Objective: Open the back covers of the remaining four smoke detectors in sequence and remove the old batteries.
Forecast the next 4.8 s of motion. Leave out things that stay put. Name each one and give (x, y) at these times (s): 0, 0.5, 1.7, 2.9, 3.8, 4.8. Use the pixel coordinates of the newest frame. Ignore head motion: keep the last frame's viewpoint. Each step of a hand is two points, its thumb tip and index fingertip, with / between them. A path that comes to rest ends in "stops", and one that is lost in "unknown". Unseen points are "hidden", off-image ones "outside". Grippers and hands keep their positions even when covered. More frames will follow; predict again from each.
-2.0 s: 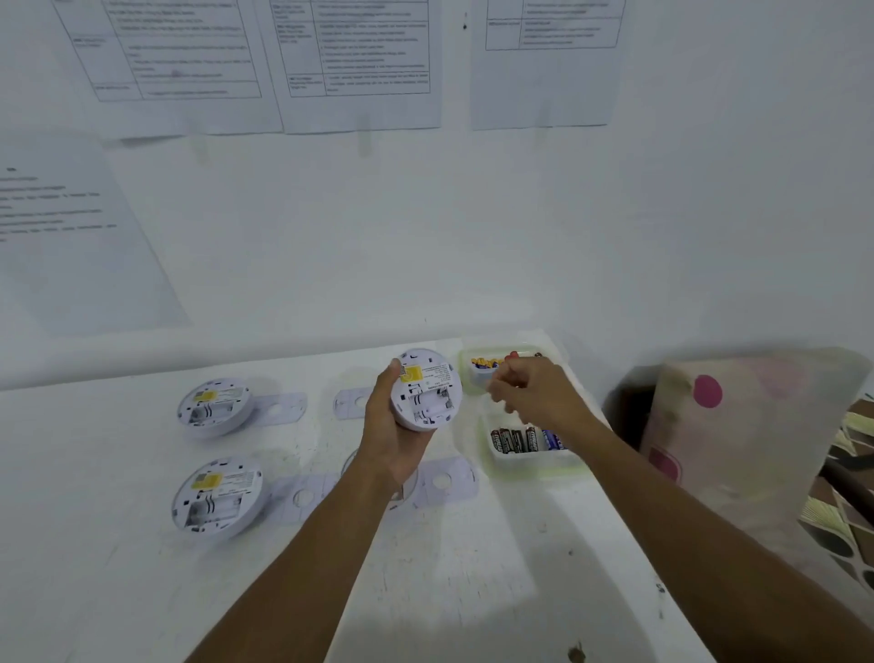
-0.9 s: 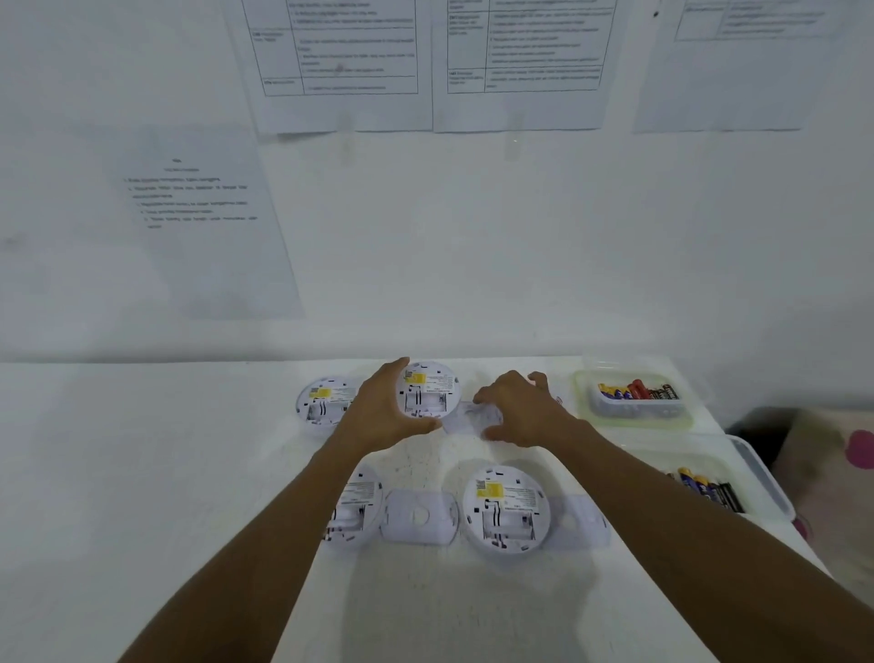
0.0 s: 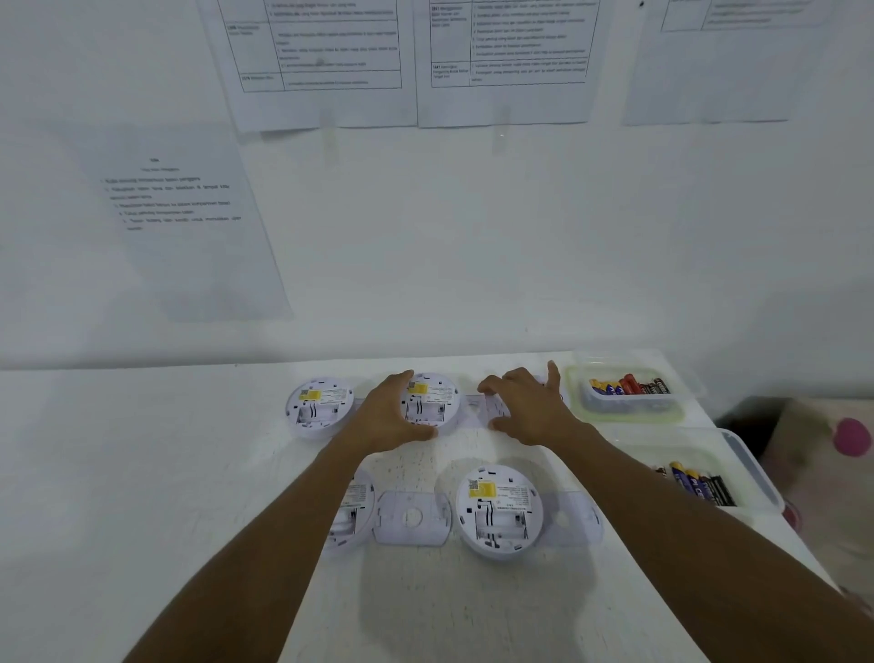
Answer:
round white smoke detector: hidden hidden (492, 386) (452, 389) (460, 390) (504, 410)
flat white back cover: hidden hidden (506, 384) (524, 376) (555, 424) (555, 424)
red and black battery: hidden hidden hidden (455, 396) (463, 397) (525, 428)
blue and yellow battery: hidden hidden hidden (457, 408) (466, 409) (504, 437)
left hand: (436, 430)/(408, 371) (457, 420)/(425, 357) (475, 358)/(508, 361) (422, 361)/(459, 362) (429, 362)/(468, 361) (472, 381)/(522, 385)
right hand: (488, 419)/(484, 387) (499, 405)/(488, 376) (497, 397)/(508, 371) (550, 364)/(531, 363) (511, 393)/(510, 375) (518, 432)/(516, 420)

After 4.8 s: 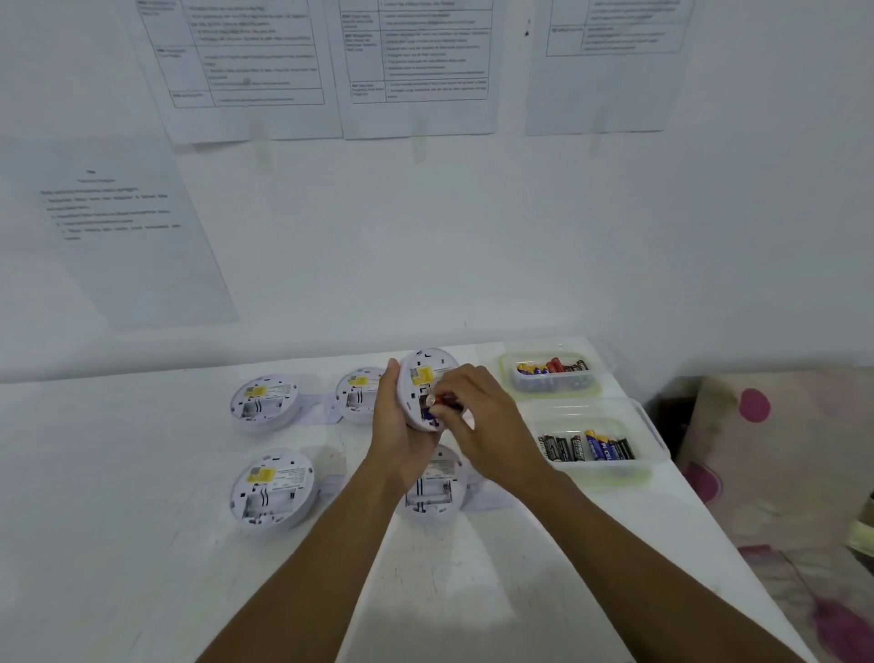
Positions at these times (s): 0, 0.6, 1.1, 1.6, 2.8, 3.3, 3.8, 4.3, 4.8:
round white smoke detector: (427, 388) (472, 395) (469, 398) (460, 404) (489, 390) (468, 374) (458, 371) (457, 370) (457, 361)
red and black battery: (442, 401) (602, 413) hidden hidden hidden hidden hidden hidden hidden
blue and yellow battery: (429, 413) (478, 418) (478, 421) (471, 423) (594, 446) stops
blue and yellow battery: hidden hidden hidden hidden hidden hidden hidden (530, 367) (478, 370)
left hand: (397, 363)/(444, 365) (437, 369)/(474, 365) (429, 372)/(474, 368) (426, 381)/(470, 378) (463, 363)/(496, 363) (442, 344)/(480, 348) (436, 342)/(464, 346) (433, 339)/(463, 342) (426, 336)/(464, 336)
right hand: (435, 405)/(435, 394) (593, 410)/(593, 416) (507, 419)/(498, 417) (490, 412)/(493, 417) (529, 382)/(532, 377) (543, 351)/(539, 351) (528, 366)/(523, 369) (530, 358)/(530, 357) (488, 359)/(493, 360)

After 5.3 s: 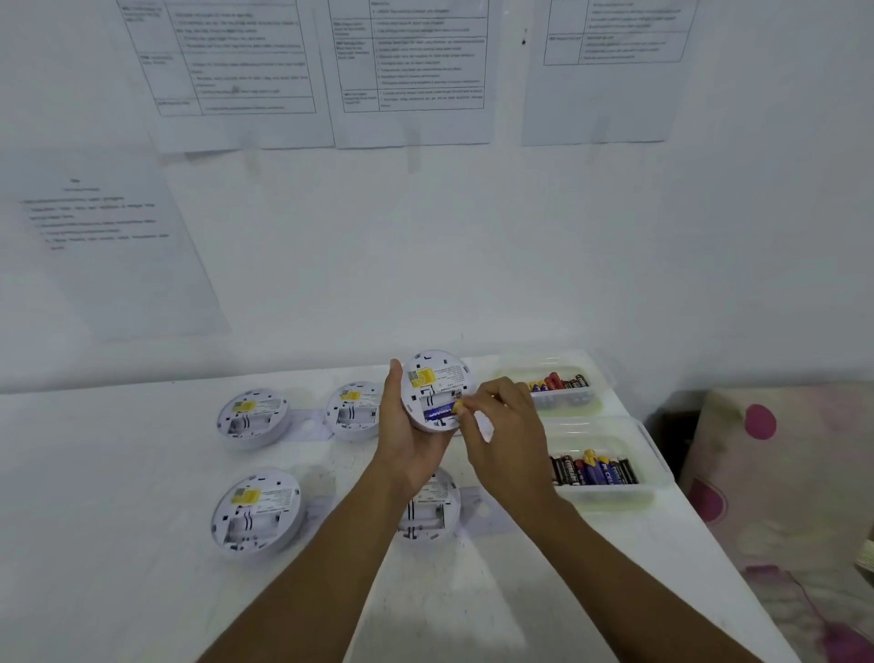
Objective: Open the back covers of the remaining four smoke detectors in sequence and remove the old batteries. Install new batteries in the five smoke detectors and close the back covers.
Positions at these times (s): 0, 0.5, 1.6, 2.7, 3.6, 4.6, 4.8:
round white smoke detector: (438, 391) (445, 384) (449, 379) (384, 382) (383, 392) (407, 405) (402, 406)
flat white back cover: (477, 421) (477, 421) (477, 421) (477, 421) (448, 391) (415, 402) (407, 404)
blue and yellow battery: (441, 411) (449, 405) (452, 397) (391, 404) (388, 412) (402, 426) hidden
blue and yellow battery: hidden hidden (477, 369) (388, 393) (386, 402) hidden hidden
left hand: (399, 363)/(441, 364) (412, 355)/(452, 357) (422, 351)/(458, 354) (351, 359)/(387, 356) (350, 369)/(384, 366) (378, 379)/(421, 376) (377, 380)/(421, 379)
right hand: (467, 408)/(462, 402) (535, 367)/(519, 367) (485, 366)/(481, 356) (462, 418)/(454, 388) (449, 401)/(453, 381) (428, 383)/(432, 354) (416, 390)/(413, 379)

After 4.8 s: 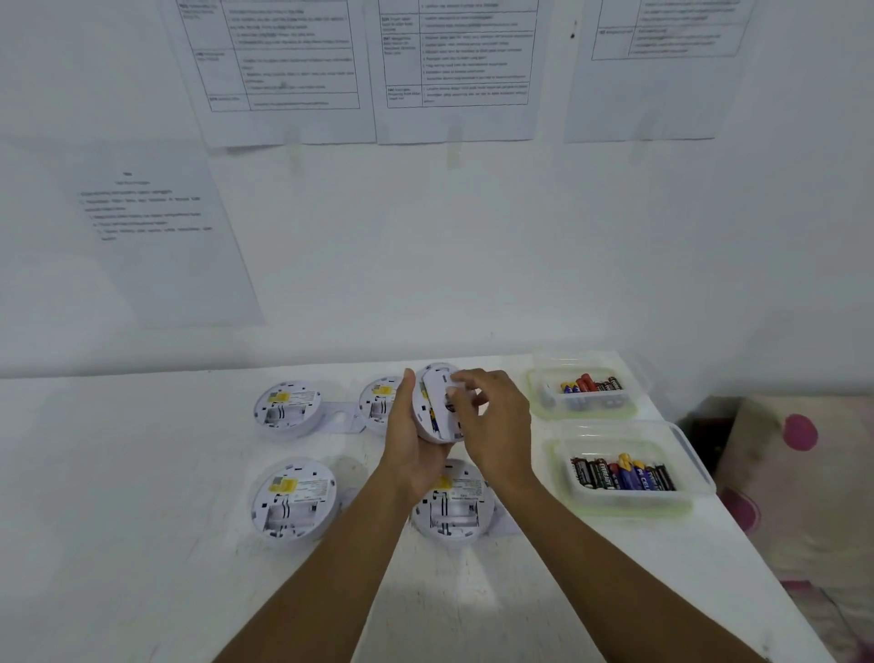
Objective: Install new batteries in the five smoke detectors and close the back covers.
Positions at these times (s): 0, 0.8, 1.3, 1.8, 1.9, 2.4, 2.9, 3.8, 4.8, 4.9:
round white smoke detector: (438, 402) (438, 403) (435, 401) (430, 396) (432, 396) (432, 394) (442, 402) (495, 398) (493, 405) (493, 405)
left hand: (414, 375)/(457, 376) (410, 382)/(452, 382) (410, 378)/(448, 380) (399, 370)/(445, 369) (402, 372)/(449, 371) (411, 373)/(449, 373) (405, 353)/(453, 356) (494, 431)/(473, 371) (410, 433)/(389, 364) (413, 434)/(391, 364)
right hand: (454, 386)/(450, 375) (426, 397)/(444, 376) (427, 387)/(450, 390) (436, 394)/(451, 380) (428, 397)/(446, 378) (425, 377)/(448, 380) (450, 362)/(450, 378) (515, 434)/(514, 394) (471, 407)/(469, 373) (457, 402)/(456, 379)

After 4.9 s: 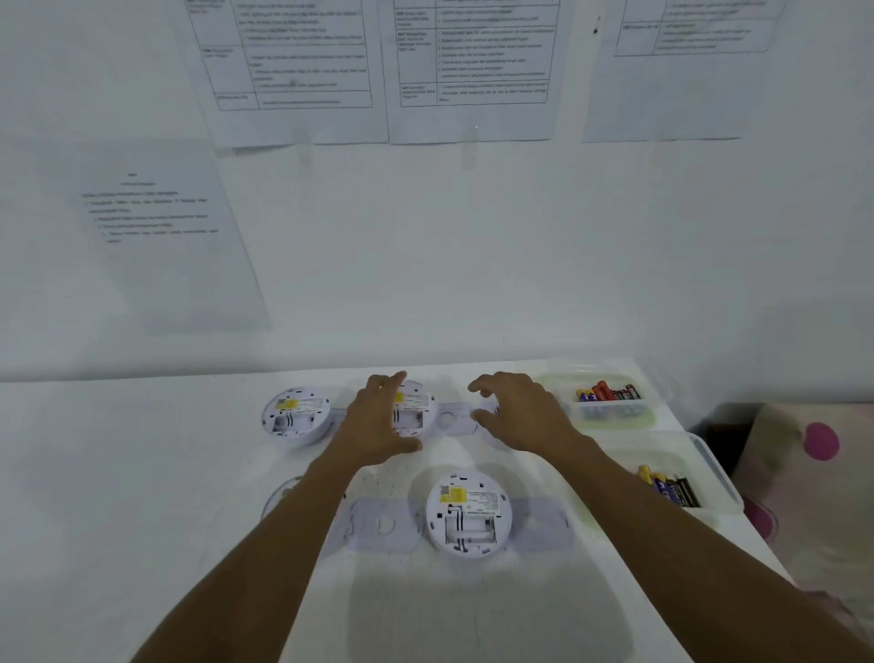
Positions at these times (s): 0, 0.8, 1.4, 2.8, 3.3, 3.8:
round white smoke detector: (412, 409) (413, 402) (509, 368) (497, 374) (508, 374) (503, 358)
left hand: (424, 444)/(401, 371) (388, 367)/(434, 368) (452, 348)/(493, 352) (428, 356)/(470, 352) (435, 350)/(476, 349) (429, 349)/(471, 347)
right hand: (470, 412)/(469, 387) (450, 388)/(454, 375) (593, 389)/(588, 385) (504, 412)/(494, 390) (533, 390)/(509, 385) (571, 396)/(562, 397)

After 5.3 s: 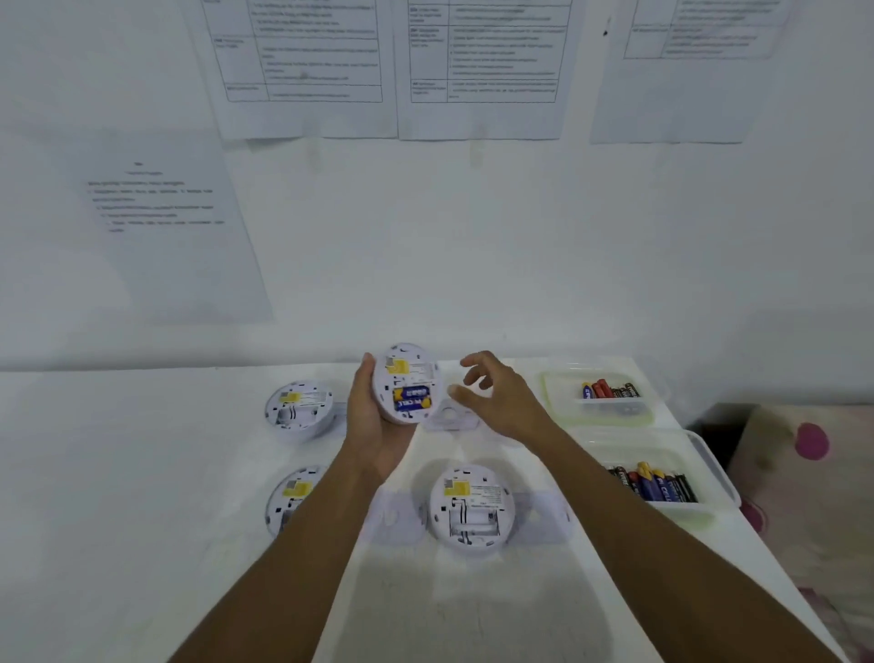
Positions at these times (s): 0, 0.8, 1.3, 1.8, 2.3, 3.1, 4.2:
round white smoke detector: (407, 383) (365, 382) (403, 400) (418, 410) (424, 408) (422, 412) (434, 413)
flat white back cover: (453, 417) (423, 390) (440, 401) (437, 405) (432, 407) (429, 411) hidden
blue and yellow battery: (412, 405) (370, 404) (411, 420) hidden hidden hidden hidden
blue and yellow battery: (411, 392) (369, 392) (409, 408) hidden hidden hidden hidden
left hand: (379, 357)/(415, 354) (331, 361)/(367, 357) (375, 373)/(414, 374) (391, 384)/(436, 385) (388, 382)/(440, 384) (388, 381)/(429, 376) (437, 449)/(422, 400)
right hand: (445, 391)/(460, 364) (427, 389)/(430, 372) (418, 401)/(448, 374) (416, 418)/(443, 374) (418, 415)/(434, 387) (421, 398)/(442, 386) (447, 432)/(442, 385)

